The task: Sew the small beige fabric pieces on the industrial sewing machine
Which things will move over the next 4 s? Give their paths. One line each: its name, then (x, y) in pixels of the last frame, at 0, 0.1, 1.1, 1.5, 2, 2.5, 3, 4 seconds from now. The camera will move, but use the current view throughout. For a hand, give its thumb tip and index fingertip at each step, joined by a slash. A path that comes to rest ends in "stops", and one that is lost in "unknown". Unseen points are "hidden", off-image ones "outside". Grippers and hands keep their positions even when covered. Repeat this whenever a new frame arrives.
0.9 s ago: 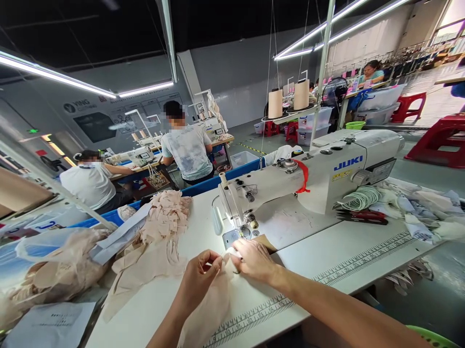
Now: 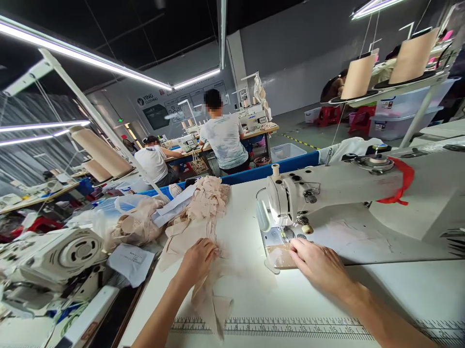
sheer beige fabric panel: (190, 242) (190, 242) (222, 267) (262, 276) (264, 277) (263, 277) (250, 261) (245, 255)
small pale fabric piece: (279, 256) (279, 257) (282, 251) (284, 249) (288, 249) (285, 248) (287, 249) (282, 244)
left hand: (210, 251)/(217, 251) (208, 252)/(217, 251) (241, 242)/(237, 252) (281, 245)/(278, 247) (278, 244)/(277, 247) (276, 243)/(276, 247) (281, 264)/(289, 256) (283, 252)/(289, 248)

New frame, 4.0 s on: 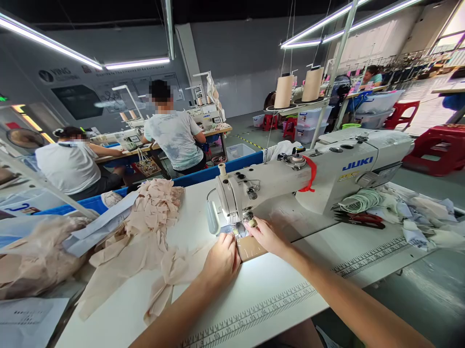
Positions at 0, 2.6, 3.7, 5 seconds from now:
small pale fabric piece: hidden (285, 227) (236, 256) (230, 256)
left hand: (235, 250)/(240, 244) outside (215, 256)/(214, 266) (224, 248)/(221, 256)
right hand: (247, 224)/(250, 233) (293, 224)/(290, 227) (289, 220)/(284, 220) (238, 264)/(239, 261)

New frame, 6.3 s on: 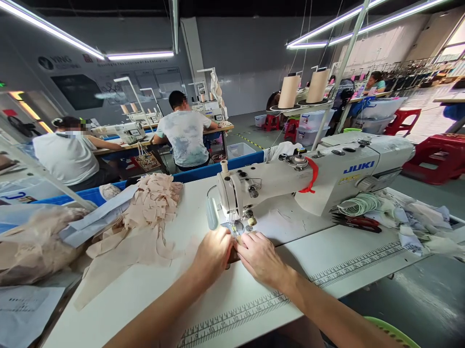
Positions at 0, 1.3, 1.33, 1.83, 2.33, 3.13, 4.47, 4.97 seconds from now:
sheer beige fabric panel: (198, 259) (198, 251) (198, 250) (199, 247) (198, 263) (184, 313) (164, 266) (164, 266)
sheer beige fabric panel: hidden hidden hidden hidden hidden hidden (166, 308) (208, 274)
left hand: (229, 243)/(232, 247) (233, 244)/(238, 244) (233, 244)/(238, 244) (232, 242)/(236, 242) (214, 235)/(214, 243) (194, 255)/(190, 269) (178, 266)/(179, 277) (223, 240)/(221, 246)
right hand: (242, 252)/(241, 253) (249, 219)/(250, 227) (249, 219)/(251, 226) (247, 219)/(251, 230) (242, 238)/(243, 244) (233, 243)/(234, 251) unknown

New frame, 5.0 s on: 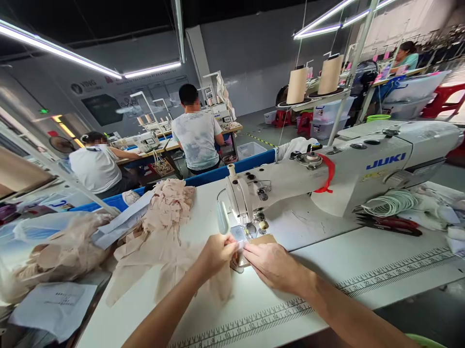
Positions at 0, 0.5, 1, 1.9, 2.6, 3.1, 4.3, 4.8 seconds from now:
small pale fabric piece: (242, 251) (247, 249) (246, 249) (244, 245) (244, 241) (244, 240) hidden hidden
sheer beige fabric panel: (173, 271) (173, 271) (173, 271) (173, 271) (173, 271) (173, 271) (130, 341) outside
sheer beige fabric panel: (220, 280) (227, 278) (228, 281) (206, 267) (206, 261) (208, 262) outside outside
left hand: (234, 245)/(232, 252) (240, 243)/(237, 245) (239, 244)/(235, 246) (244, 258)/(251, 247) (246, 251)/(249, 245) (245, 249)/(248, 244) outside unknown

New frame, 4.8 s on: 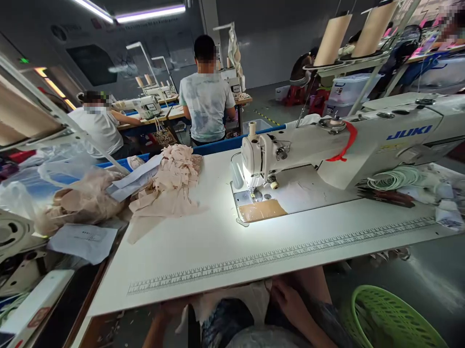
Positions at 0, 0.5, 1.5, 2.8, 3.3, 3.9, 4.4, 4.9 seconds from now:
small pale fabric piece: hidden (308, 194) (296, 198) (253, 210) stops
sheer beige fabric panel: hidden hidden hidden (168, 223) (168, 219) (169, 224) (168, 229) (185, 225)
right hand: (269, 288)/(274, 296) (320, 202)/(315, 204) (318, 190)/(314, 191) (307, 188)/(305, 189) (306, 188)/(302, 190) (303, 191)/(299, 192) (301, 193)/(297, 194) (268, 217)/(266, 218)

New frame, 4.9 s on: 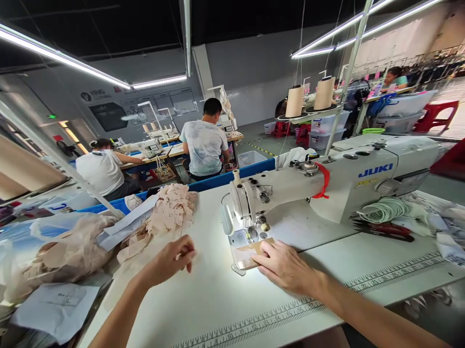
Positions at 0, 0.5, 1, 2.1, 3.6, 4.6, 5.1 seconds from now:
small pale fabric piece: (247, 254) (249, 252) (251, 249) (249, 246) (245, 242) (246, 260) (245, 257)
sheer beige fabric panel: (171, 282) (216, 283) (220, 272) (212, 262) (214, 251) (192, 309) (179, 320)
left hand: (198, 252)/(191, 256) (246, 249)/(241, 251) (245, 247)/(241, 250) (247, 256)/(252, 249) (244, 243)/(249, 241) (201, 267)/(196, 281) (186, 264)/(190, 267)
right hand: (261, 265)/(259, 265) (257, 260)/(257, 262) (262, 253)/(267, 262) (261, 245)/(258, 249) (264, 225)/(268, 236) (244, 259)/(244, 264) (253, 257)/(257, 269)

